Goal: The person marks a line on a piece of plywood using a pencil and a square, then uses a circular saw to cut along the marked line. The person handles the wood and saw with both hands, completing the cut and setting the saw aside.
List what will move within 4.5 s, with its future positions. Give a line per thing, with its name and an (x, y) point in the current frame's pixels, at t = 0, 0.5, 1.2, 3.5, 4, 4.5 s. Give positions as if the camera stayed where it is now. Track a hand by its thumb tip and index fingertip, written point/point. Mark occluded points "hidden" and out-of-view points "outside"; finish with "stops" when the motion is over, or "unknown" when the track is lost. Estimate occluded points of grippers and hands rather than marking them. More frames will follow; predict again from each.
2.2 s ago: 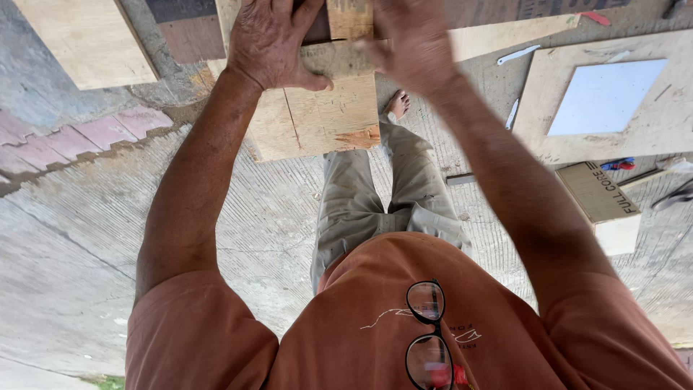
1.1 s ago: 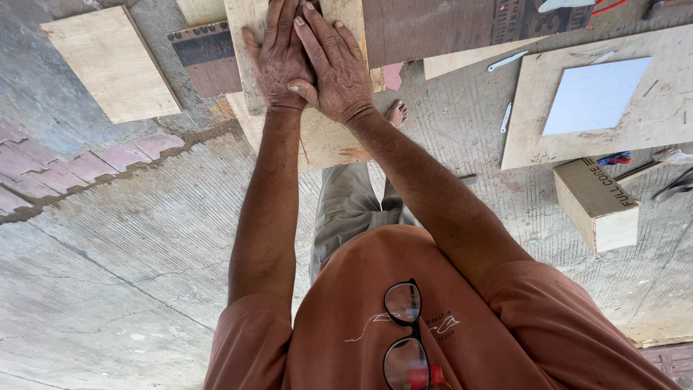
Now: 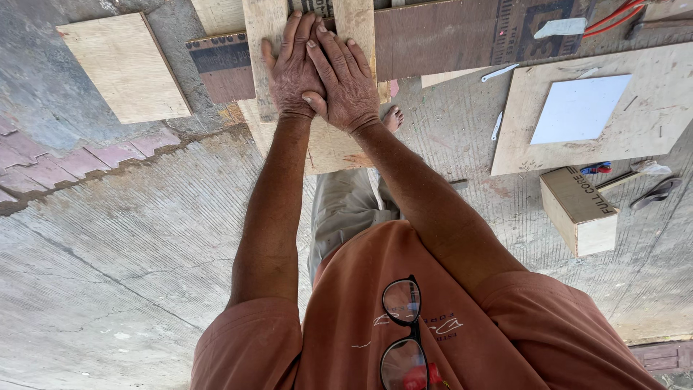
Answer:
teal circular saw with plywood base: hidden hidden outside (463, 127) (455, 125) (454, 131)
left hand: (334, 40)/(321, 9) (332, 42)/(318, 11) (308, 52)/(291, 32) unknown
right hand: (297, 92)/(308, 34) (294, 93)/(306, 35) outside (456, 171)/(488, 134) (438, 175)/(445, 154) (439, 183)/(446, 162)

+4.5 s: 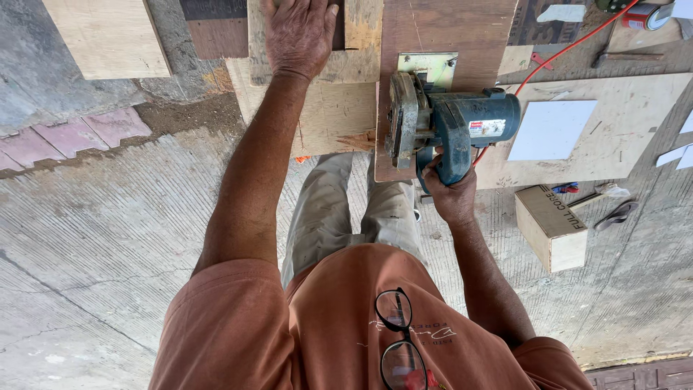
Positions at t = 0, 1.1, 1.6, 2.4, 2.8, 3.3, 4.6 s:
teal circular saw with plywood base: (446, 119) (427, 106) (430, 100) (434, 96) stops
left hand: (332, 8)/outside outside outside outside stops
right hand: (429, 173)/(437, 152) (411, 145)/(416, 138) (413, 136)/(419, 127) (418, 127)/(422, 124) (413, 123)/(419, 119) stops

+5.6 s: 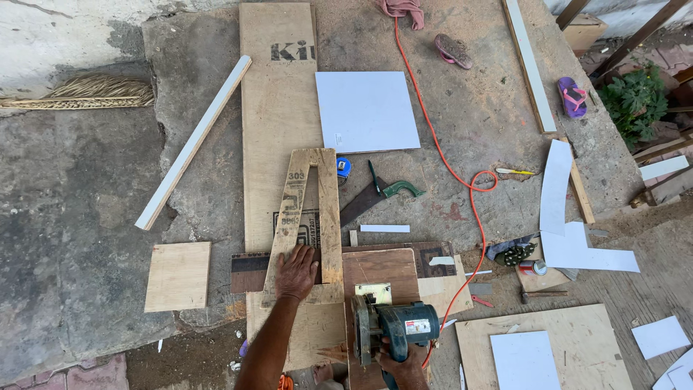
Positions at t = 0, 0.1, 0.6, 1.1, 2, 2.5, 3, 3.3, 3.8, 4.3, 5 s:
teal circular saw with plywood base: (392, 326) (393, 325) (392, 325) (393, 333) (398, 333) (400, 335) (412, 342) (428, 356) (417, 357) (406, 345) (402, 345)
right hand: (379, 353)/(384, 340) (378, 351)/(384, 340) (381, 357)/(386, 349) (381, 370)/(387, 361) (390, 368)/(393, 361) (388, 369)/(395, 359) (416, 382)/(417, 363) outside/(437, 376) outside/(424, 377) (407, 386)/(407, 367) (397, 387)/(399, 371)

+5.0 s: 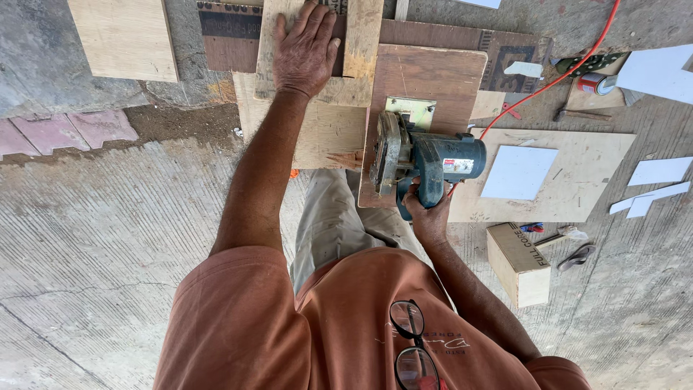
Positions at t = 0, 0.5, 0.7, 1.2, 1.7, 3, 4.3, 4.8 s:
teal circular saw with plywood base: (428, 157) (426, 156) (426, 157) (427, 157) (428, 156) (434, 135) (470, 174) (443, 143)
left hand: (338, 39)/(331, 10) (336, 40)/(328, 13) (335, 40)/(328, 14) (336, 40)/(329, 12) (335, 40)/(328, 13) (336, 45)/(329, 16) (338, 47)/(321, 52) unknown
right hand: (410, 196)/(416, 181) (408, 196)/(413, 183) (408, 197)/(413, 184) (408, 196)/(413, 184) (410, 195)/(415, 186) (418, 175)/(423, 161) (463, 216)/(472, 198) (433, 186)/(439, 167)

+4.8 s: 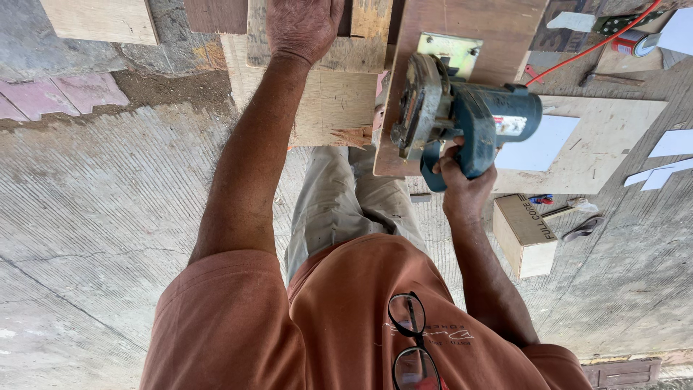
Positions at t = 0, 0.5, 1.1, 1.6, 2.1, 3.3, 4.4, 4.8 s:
teal circular saw with plywood base: (463, 113) (459, 97) (464, 89) (465, 84) (467, 79) (467, 70) (469, 63) (471, 61)
right hand: (449, 162)/(456, 141) (438, 145)/(442, 134) (443, 141)/(447, 132) (444, 137)/(449, 126) (446, 131)/(452, 120) (446, 123)/(452, 114) (447, 118)/(454, 106) (449, 115)/(454, 104)

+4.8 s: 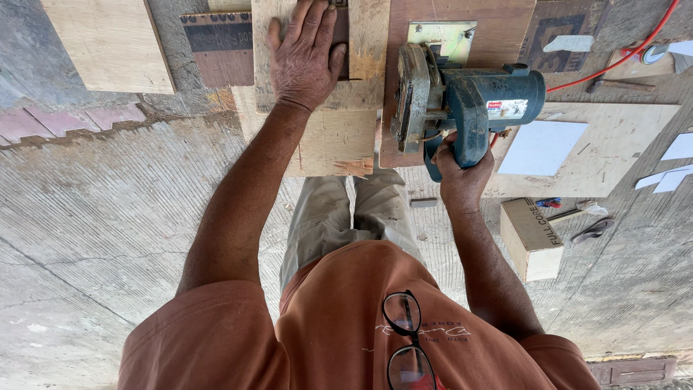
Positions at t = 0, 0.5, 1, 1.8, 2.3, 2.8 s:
teal circular saw with plywood base: (465, 99) (466, 94) (469, 91) (469, 87) stops
right hand: (445, 148)/(450, 138) (447, 145)/(452, 136) (449, 142)/(454, 132) (451, 138)/(458, 126) stops

